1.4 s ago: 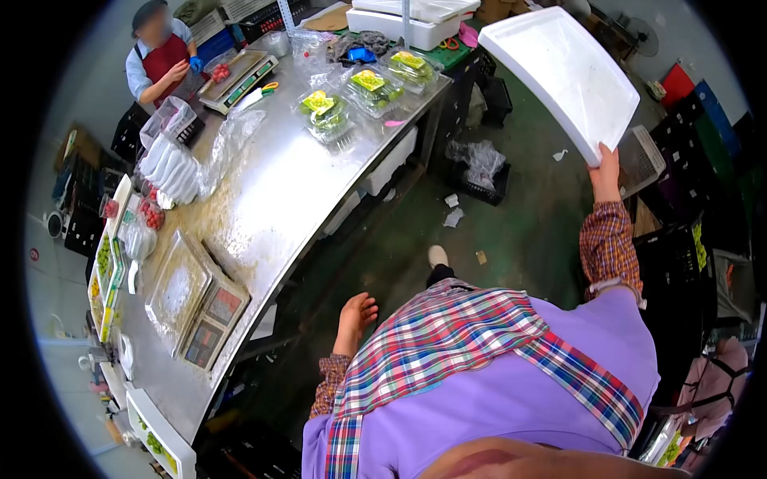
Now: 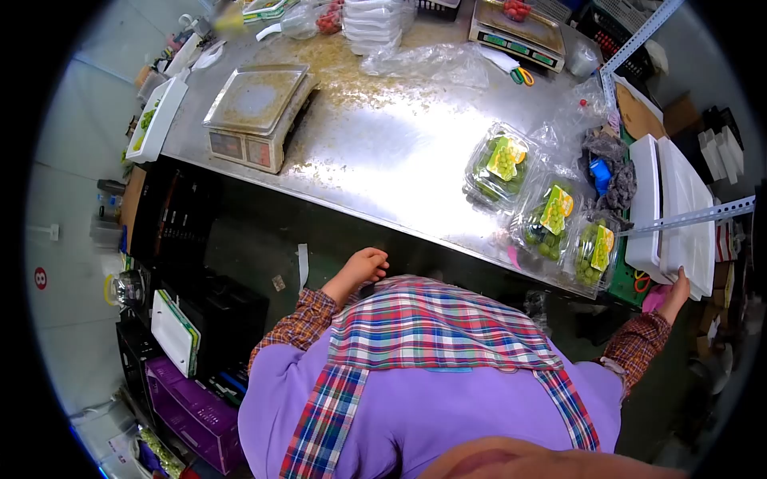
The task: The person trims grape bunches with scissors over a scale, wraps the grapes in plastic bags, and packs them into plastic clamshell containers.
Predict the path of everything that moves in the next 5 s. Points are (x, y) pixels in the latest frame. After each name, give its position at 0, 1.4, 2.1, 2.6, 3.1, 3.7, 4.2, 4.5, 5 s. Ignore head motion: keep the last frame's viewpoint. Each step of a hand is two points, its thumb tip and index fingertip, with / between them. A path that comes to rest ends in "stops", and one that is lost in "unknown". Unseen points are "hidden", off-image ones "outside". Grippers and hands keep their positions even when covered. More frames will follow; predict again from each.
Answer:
white foam box lid: (687, 216) (691, 182) stops
left hand: (383, 256)/(386, 257) (233, 218)/(241, 216) (280, 27)/(285, 27) outside outside outside outside (378, 2)/(380, 0) (328, 1)/outside
right hand: (683, 266)/(682, 272) (85, 342)/(80, 331) (354, 33)/(350, 25) (397, 82)/(398, 76) (377, 3)/outside (382, 8)/outside (397, 2)/outside outside (367, 4)/(381, 15)

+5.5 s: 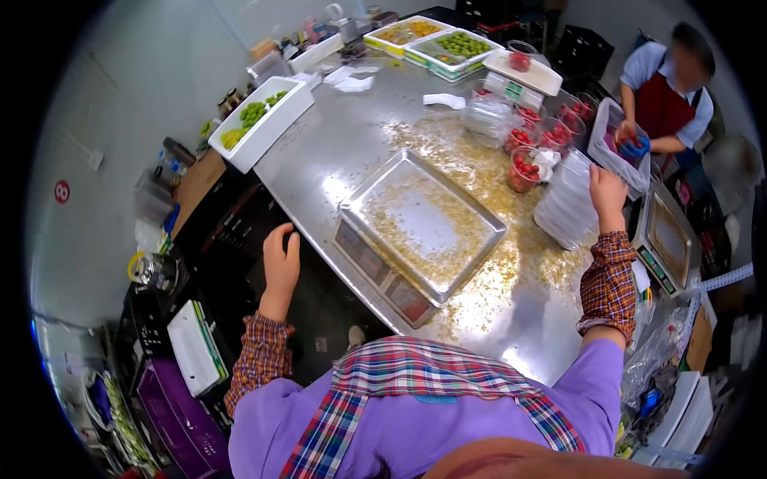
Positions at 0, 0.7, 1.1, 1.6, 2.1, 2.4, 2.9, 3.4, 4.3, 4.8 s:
clear clamshell with pink label: (584, 177) (577, 163) stops
clear clamshell with green and yellow label: (356, 80) (356, 80) (356, 80) (356, 80) (357, 67) (369, 65) (333, 76) (328, 112) (317, 123) (317, 123)
left hand: (296, 237)/(290, 226) (206, 249)/(207, 244) (220, 198)/(224, 194) (235, 126)/(239, 124) (336, 78)/(339, 66) (353, 71)/(355, 70) (277, 59)/(291, 56) (300, 124)/(306, 126) (249, 161)/(253, 159) (227, 154)/(230, 155)
right hand: (592, 166)/(598, 172) (293, 154)/(289, 141) (248, 225)/(249, 218) (263, 173)/(264, 167) (272, 175)/(279, 170) (267, 177)/(275, 174) (271, 175)/(276, 169) (265, 193)/(272, 189) (258, 185)/(260, 180) (248, 178)/(251, 175)

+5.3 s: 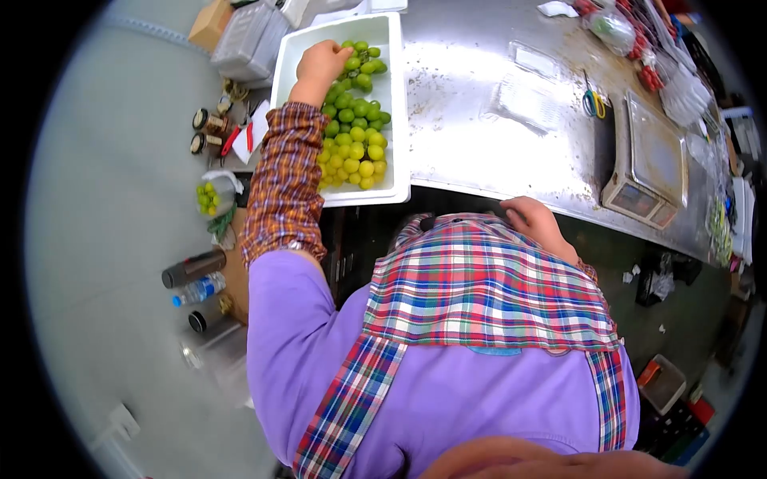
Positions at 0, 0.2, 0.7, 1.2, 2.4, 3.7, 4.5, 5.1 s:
bunch of green grapes: (361, 66) (357, 67) (362, 40) (483, 150) (632, 193) (633, 182) (589, 227) (631, 213)
yellow and teal scissors: (592, 99) (592, 99) (592, 99) (592, 99) (592, 99) (592, 99) (592, 99) (563, 94)
left hand: (351, 52)/(339, 54) (353, 55)/(337, 55) (352, 21)/(334, 31) (529, 129)/(489, 140) (667, 192)/(653, 191) (658, 180)/(643, 189) (556, 180)/(550, 179) (565, 102)/(549, 95)
right hand: (511, 215)/(506, 206) (523, 220)/(521, 210) (525, 189)/(520, 176) (557, 160)/(511, 133) (658, 184)/(645, 173) (667, 199)/(642, 171) (622, 226)/(596, 204) (668, 231)/(657, 207)

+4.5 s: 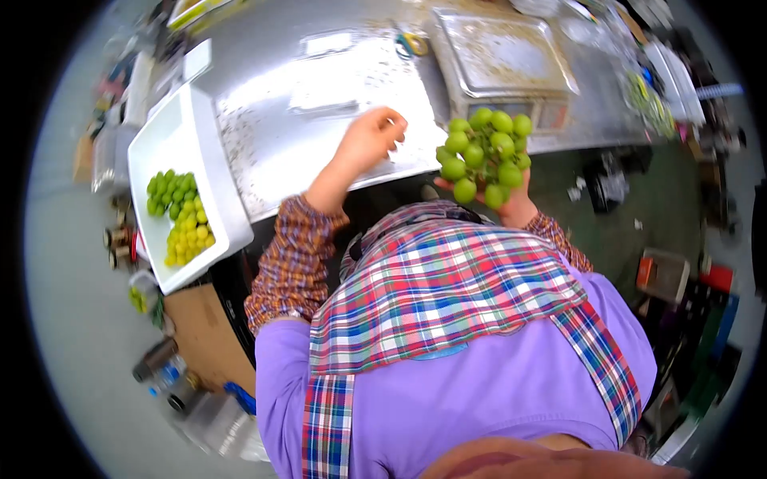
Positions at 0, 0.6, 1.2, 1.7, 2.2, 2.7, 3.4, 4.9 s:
bunch of green grapes: (485, 156) (570, 110) (571, 65) (566, 70) (569, 79) (588, 105) (627, 158) (636, 161)
yellow and teal scissors: (409, 42) (404, 37) (456, 14) (569, 61) (580, 65) (611, 85) (648, 149) (625, 135)
left hand: (406, 124)/(403, 128) (413, 43)/(394, 45) (472, 23)/(456, 14) (553, 60)/(557, 43) (566, 56)/(569, 52) (616, 81)/(619, 71) (648, 140)/(653, 137) (624, 117)/(635, 122)
right hand: (519, 133)/(469, 124) (592, 113)/(563, 92) (586, 61)/(561, 52) (583, 61)/(554, 49) (587, 72)/(559, 59) (604, 100)/(589, 85) (634, 163)/(621, 139) (644, 169)/(628, 143)

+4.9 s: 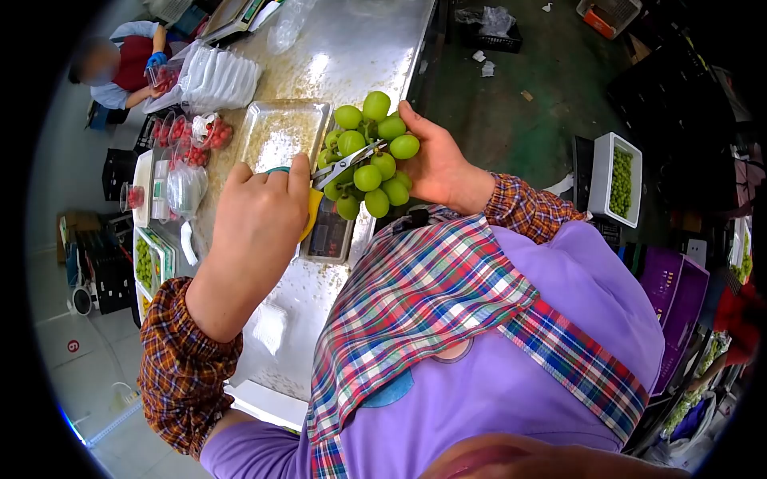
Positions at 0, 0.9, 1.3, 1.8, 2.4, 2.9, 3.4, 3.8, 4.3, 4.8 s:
bunch of green grapes: (367, 156) (356, 153) (332, 154) (314, 143) (272, 176) (263, 198) stops
yellow and teal scissors: (319, 183) (289, 209) (281, 221) (288, 205) (271, 226) (268, 236) (270, 232) (265, 230) (261, 226) (281, 252)
left hand: (287, 195)/(298, 159) (283, 236)/(268, 191) (271, 245)/(262, 219) (288, 229)/(275, 224) (278, 237)/(275, 248) (270, 245)/(270, 255) (279, 251)/(273, 254) (272, 246)/(269, 251) (270, 242)/(265, 245) (289, 263)/(286, 266)
right hand: (403, 101)/(359, 121) (387, 101)/(335, 121) (368, 99)/(316, 116) (338, 96)/(295, 115) (271, 133)/(252, 159) (268, 155)/(270, 147) (271, 245)/(274, 264) (272, 240)/(271, 258) (272, 233)/(285, 246) (283, 270)/(295, 276)

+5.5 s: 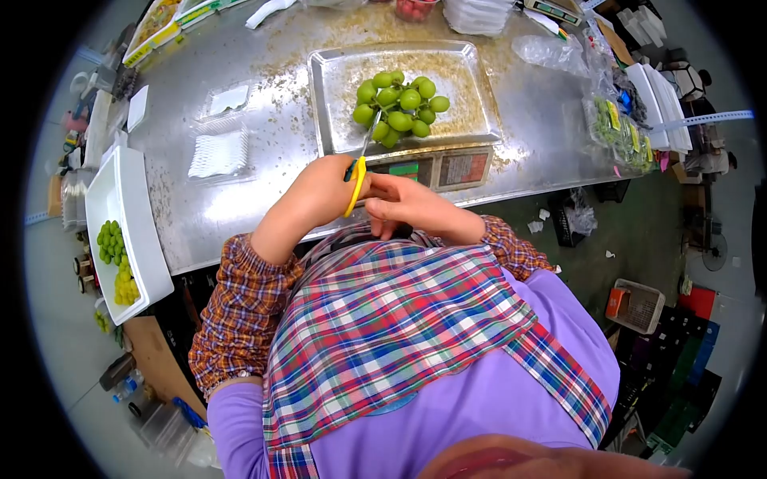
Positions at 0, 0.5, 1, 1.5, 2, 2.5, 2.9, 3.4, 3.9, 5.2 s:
bunch of green grapes: (399, 107) (399, 107) (399, 107) (399, 107) (379, 105) (388, 106) stops
yellow and teal scissors: (360, 165) (356, 114) (366, 102) (364, 96) (342, 127) (324, 162) (352, 170) (357, 150) (338, 173) (518, 353)
left hand: (365, 180)/(353, 182) (355, 127)/(332, 131) (361, 108)/(335, 112) (355, 101)/(330, 105) (349, 143)/(334, 142) (341, 171)/(331, 159) (365, 180)/(352, 168) (365, 162)/(349, 153) (345, 187)/(334, 177) (508, 366)/(516, 347)
right hand: (366, 203)/(356, 200) (463, 99)/(452, 97) (452, 71)/(442, 67) (408, 60)/(400, 56) (377, 70)/(368, 66) (380, 79)/(370, 74) (395, 78)/(383, 74) (377, 68)/(366, 65) (398, 52)/(386, 47) (548, 357)/(546, 346)

